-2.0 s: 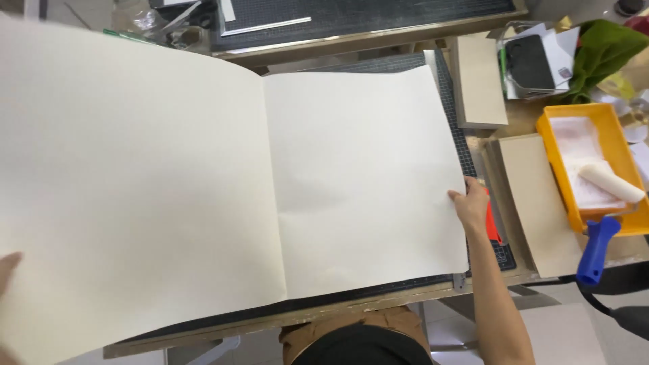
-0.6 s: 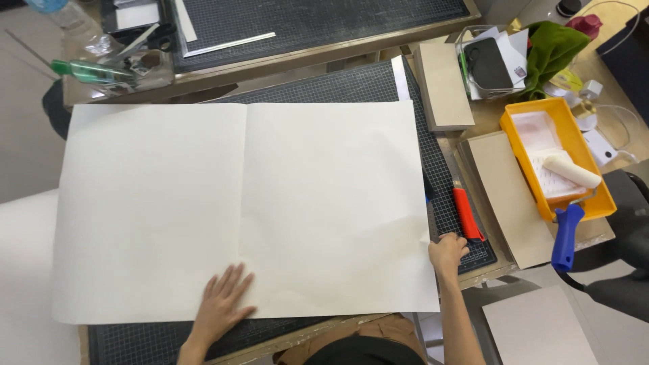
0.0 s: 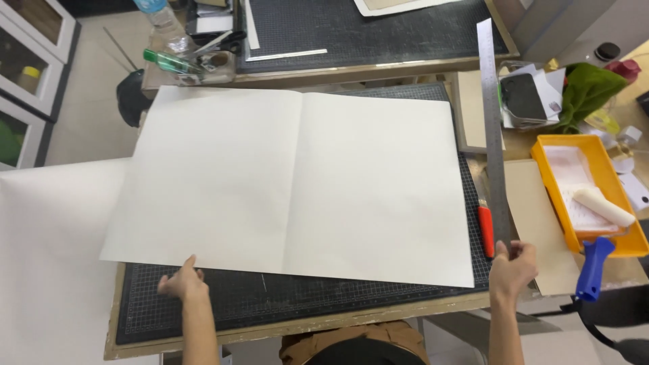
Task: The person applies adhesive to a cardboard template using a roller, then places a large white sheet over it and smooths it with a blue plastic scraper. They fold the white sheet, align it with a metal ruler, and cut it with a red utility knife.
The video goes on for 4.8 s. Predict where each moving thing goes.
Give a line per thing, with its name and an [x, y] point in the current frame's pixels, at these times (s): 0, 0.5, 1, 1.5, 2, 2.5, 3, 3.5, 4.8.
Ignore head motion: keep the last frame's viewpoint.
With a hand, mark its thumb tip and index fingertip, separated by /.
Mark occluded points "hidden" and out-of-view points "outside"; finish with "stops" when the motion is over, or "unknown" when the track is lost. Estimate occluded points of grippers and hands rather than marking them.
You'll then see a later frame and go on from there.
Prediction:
large white paper sheet: [293, 185] [293, 185] [287, 173] [286, 195] [301, 195] stops
long metal ruler: [494, 142] [383, 185] [380, 186] [351, 171] [310, 184] [310, 186] [308, 168] [312, 192] [288, 220]
red utility knife: [486, 228] [486, 228] [486, 228] [486, 228] [486, 228] [486, 228] [494, 221] [409, 244] [305, 306]
left hand: [195, 261]/[166, 276] [199, 241]/[173, 247] [122, 236]/[86, 252] [117, 308]/[103, 308] unknown
right hand: [498, 246]/[504, 245] [414, 264]/[419, 265] [399, 269]/[413, 263] [363, 262]/[376, 252] [327, 280]/[340, 264] [479, 245]/[497, 242] [494, 245]/[513, 227] [401, 245]/[398, 249] [303, 325]/[307, 297]

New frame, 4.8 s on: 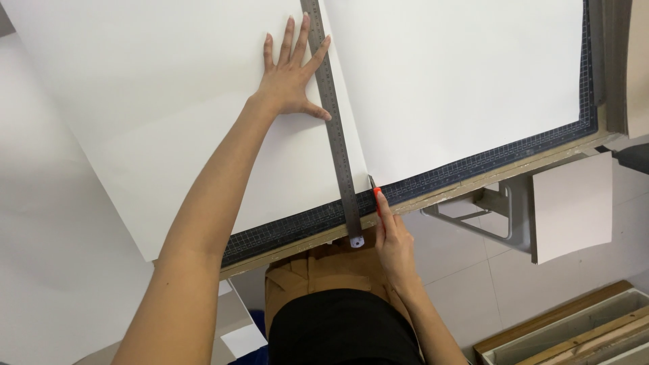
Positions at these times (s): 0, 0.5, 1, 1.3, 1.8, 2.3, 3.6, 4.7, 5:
long metal ruler: [330, 101] [337, 95] [332, 76] [333, 72] [333, 72] [334, 72] [334, 73] [331, 68] [330, 70]
red utility knife: [381, 205] [379, 203] [380, 202] [379, 202] [378, 203] [378, 203] [379, 201] outside outside
left hand: [331, 123]/[329, 37] [340, 115]/[331, 29] [341, 115]/[331, 28] [342, 113]/[333, 30] [342, 114]/[334, 31] [342, 114]/[339, 37] [340, 114]/[336, 37] [331, 110]/[316, 22] [334, 113]/[318, 23]
right hand: [379, 222]/[381, 196] [379, 220]/[379, 194] [381, 222]/[378, 195] [379, 223]/[378, 196] [378, 224]/[378, 196] [378, 223]/[378, 196] [379, 222]/[378, 193] outside outside

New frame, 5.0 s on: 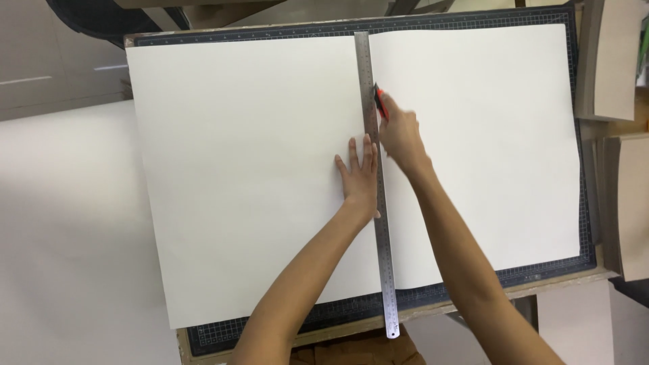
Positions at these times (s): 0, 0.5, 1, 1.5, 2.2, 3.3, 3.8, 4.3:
large white paper sheet: [375, 162] [375, 162] [375, 162] [480, 157] [444, 192] [305, 155] [361, 177] [424, 202]
white paper half sheet: hidden hidden hidden [271, 192] [253, 189] hidden hidden hidden
long metal ruler: [377, 182] [378, 181] [377, 188] [343, 221] [343, 221] [431, 284] [563, 201] [625, 206]
red utility knife: [382, 104] [399, 242] [426, 336] [525, 258] [477, 315] [443, 297] [558, 304] [589, 334]
left hand: [374, 218]/[375, 147] [372, 211]/[375, 148] [375, 217]/[373, 146] [332, 238]/[306, 184] [178, 255]/[171, 248] [250, 255]/[239, 239] unknown
right hand: [376, 119]/[375, 93] [398, 258]/[394, 232] [425, 338]/[426, 312] [488, 258]/[515, 270] [459, 302]/[468, 310] [426, 309]/[442, 311] [544, 307]/[556, 301] [588, 328]/[574, 326]

